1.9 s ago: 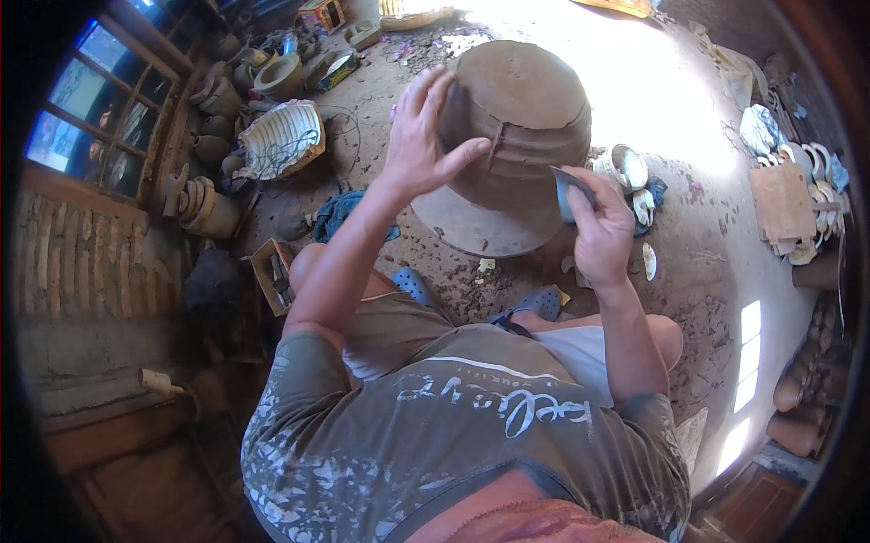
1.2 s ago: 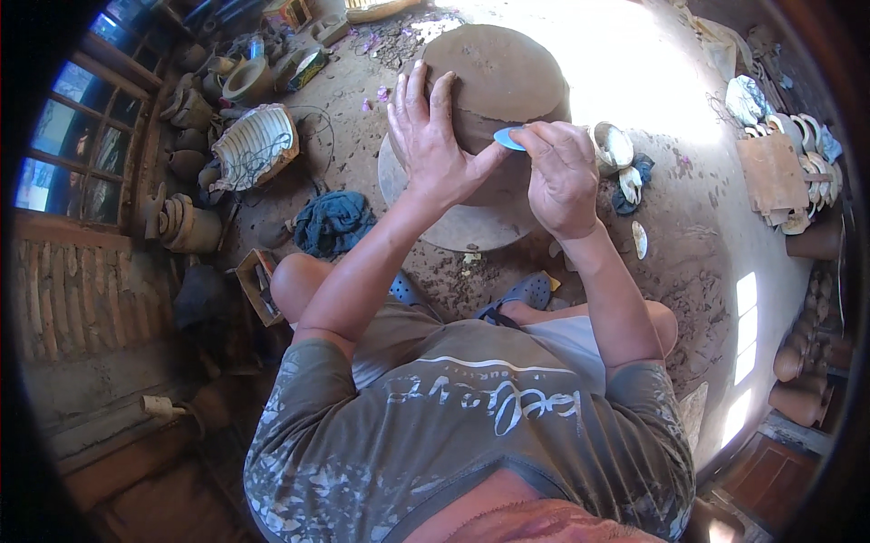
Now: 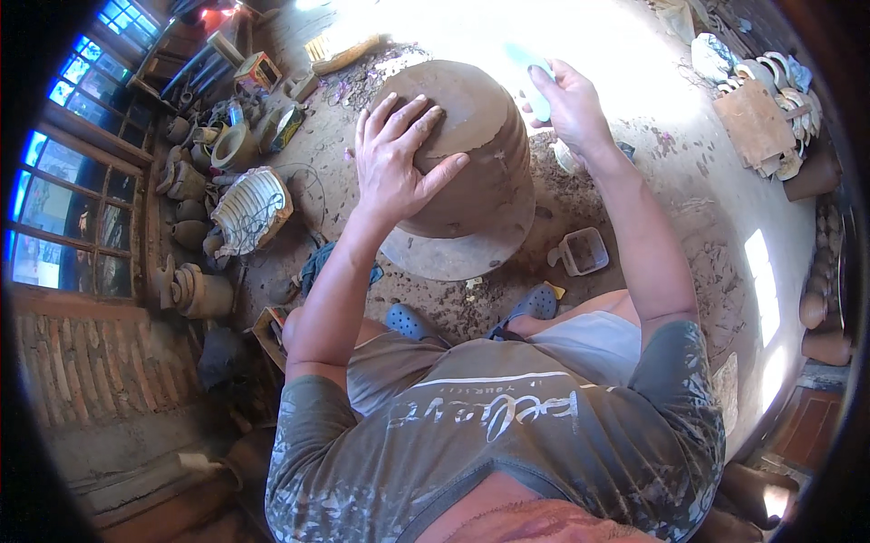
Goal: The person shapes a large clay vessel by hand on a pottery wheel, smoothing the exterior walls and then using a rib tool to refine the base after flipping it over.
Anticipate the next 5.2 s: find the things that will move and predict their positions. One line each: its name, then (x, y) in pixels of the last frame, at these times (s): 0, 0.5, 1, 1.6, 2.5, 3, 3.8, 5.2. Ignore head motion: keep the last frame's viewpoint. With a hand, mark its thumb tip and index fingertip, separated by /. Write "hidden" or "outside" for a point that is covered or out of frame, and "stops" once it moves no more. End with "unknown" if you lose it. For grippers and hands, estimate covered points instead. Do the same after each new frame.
blue rib tool: (534, 79) (525, 64) (489, 65) (490, 132) (511, 87) (457, 127) (508, 88) (486, 106)
left hand: (462, 156)/(436, 111) (469, 155)/(437, 114) (472, 153)/(438, 113) (482, 156)/(438, 114) (473, 162)/(442, 106) (486, 155)/(444, 110) (463, 162)/(423, 101) (479, 145)/(434, 107)
right hand: (526, 77)/(524, 68) (526, 75)/(528, 64) (511, 82)/(504, 66) (515, 144)/(503, 126) (523, 101)/(522, 93) (496, 141)/(491, 128) (520, 107)/(522, 93) (505, 129)/(501, 114)

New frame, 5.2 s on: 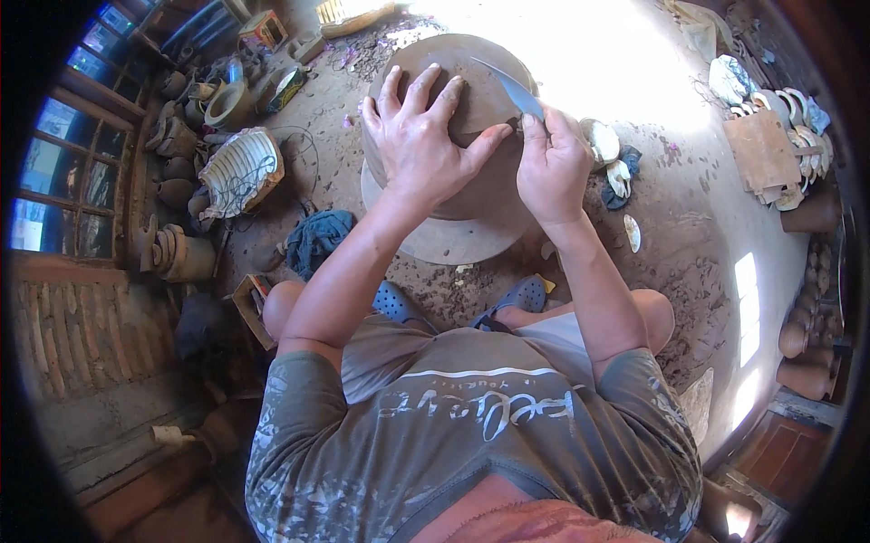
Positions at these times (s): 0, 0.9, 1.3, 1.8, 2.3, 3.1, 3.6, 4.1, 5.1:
blue rib tool: (514, 90) (493, 102) (519, 77) (542, 89) (482, 110) (443, 165) (522, 124) (462, 48) (451, 124)
round pottery wheel: (449, 198) (447, 198) (455, 200) (447, 199) (445, 198) (436, 196) (425, 196) stops
left hand: (500, 129)/(457, 83) (501, 145)/(463, 96) (481, 140)/(456, 87) (492, 157)/(460, 90) (495, 152)/(429, 84) (471, 181)/(388, 113) (490, 194)/(387, 125) (461, 175)/(398, 97) (443, 172)/(386, 86)
right hand: (531, 117)/(528, 101) (515, 119)/(513, 108) (536, 98)/(534, 89) (545, 109)/(548, 96) (510, 136)/(507, 122) (471, 184)/(464, 170) (535, 127)/(530, 113) (446, 39)/(441, 22) (462, 108)/(450, 111)

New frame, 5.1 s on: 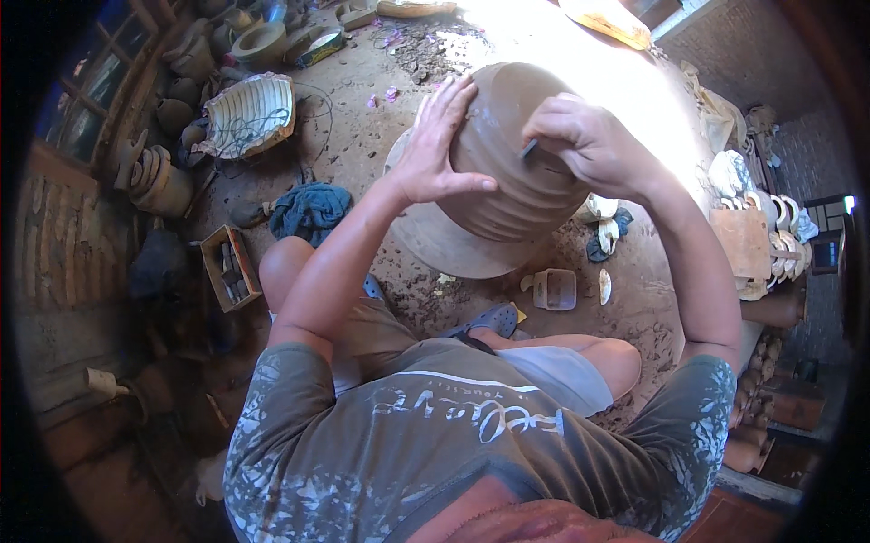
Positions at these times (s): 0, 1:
blue rib tool: (530, 149) (497, 108)
right hand: (547, 139)/(534, 137) (507, 104)/(499, 98)

